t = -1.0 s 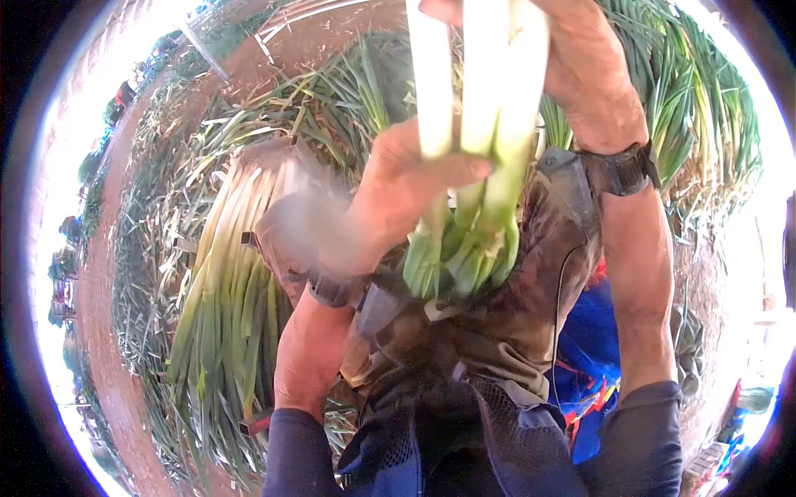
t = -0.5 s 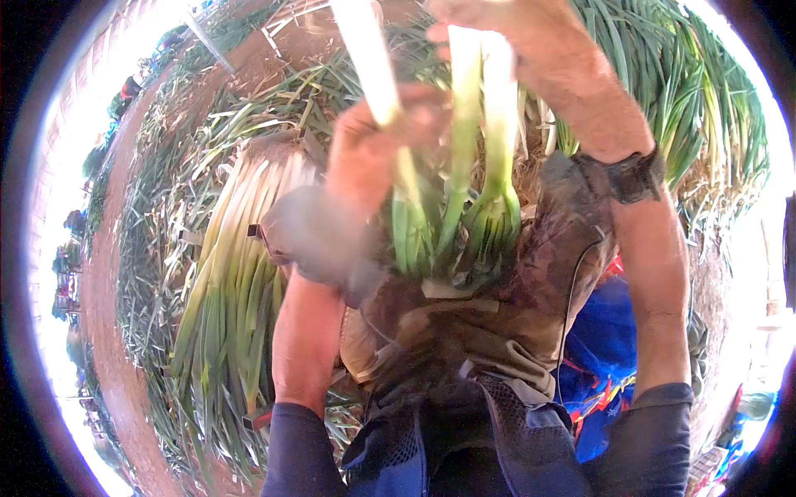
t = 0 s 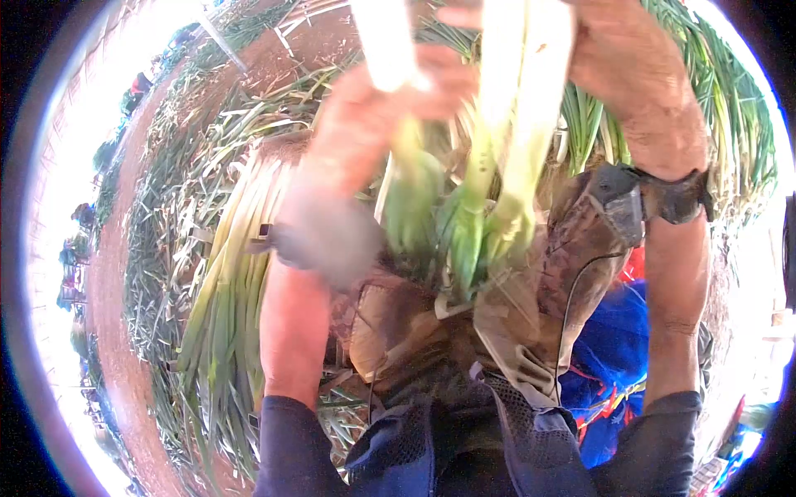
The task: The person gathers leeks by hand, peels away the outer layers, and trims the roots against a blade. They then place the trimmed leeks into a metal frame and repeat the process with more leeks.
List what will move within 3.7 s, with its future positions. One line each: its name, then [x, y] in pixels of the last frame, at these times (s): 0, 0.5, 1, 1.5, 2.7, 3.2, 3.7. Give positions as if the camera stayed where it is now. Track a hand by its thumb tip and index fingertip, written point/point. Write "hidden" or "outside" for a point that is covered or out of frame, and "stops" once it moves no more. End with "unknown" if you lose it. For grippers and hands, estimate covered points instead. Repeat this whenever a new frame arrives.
bunch of leeks: [479, 130] [528, 142] [564, 147] [558, 118] [537, 113] outside [213, 246]
left hand: [426, 67]/[445, 52] [470, 203]/[432, 207] [389, 239]/[385, 236] [555, 188]/[556, 161] [541, 164]/[527, 144] outside [202, 326]/[195, 305]
right hand: outside outside [642, 8]/outside [620, 14]/outside [633, 1]/outside outside [348, 59]/[339, 66]

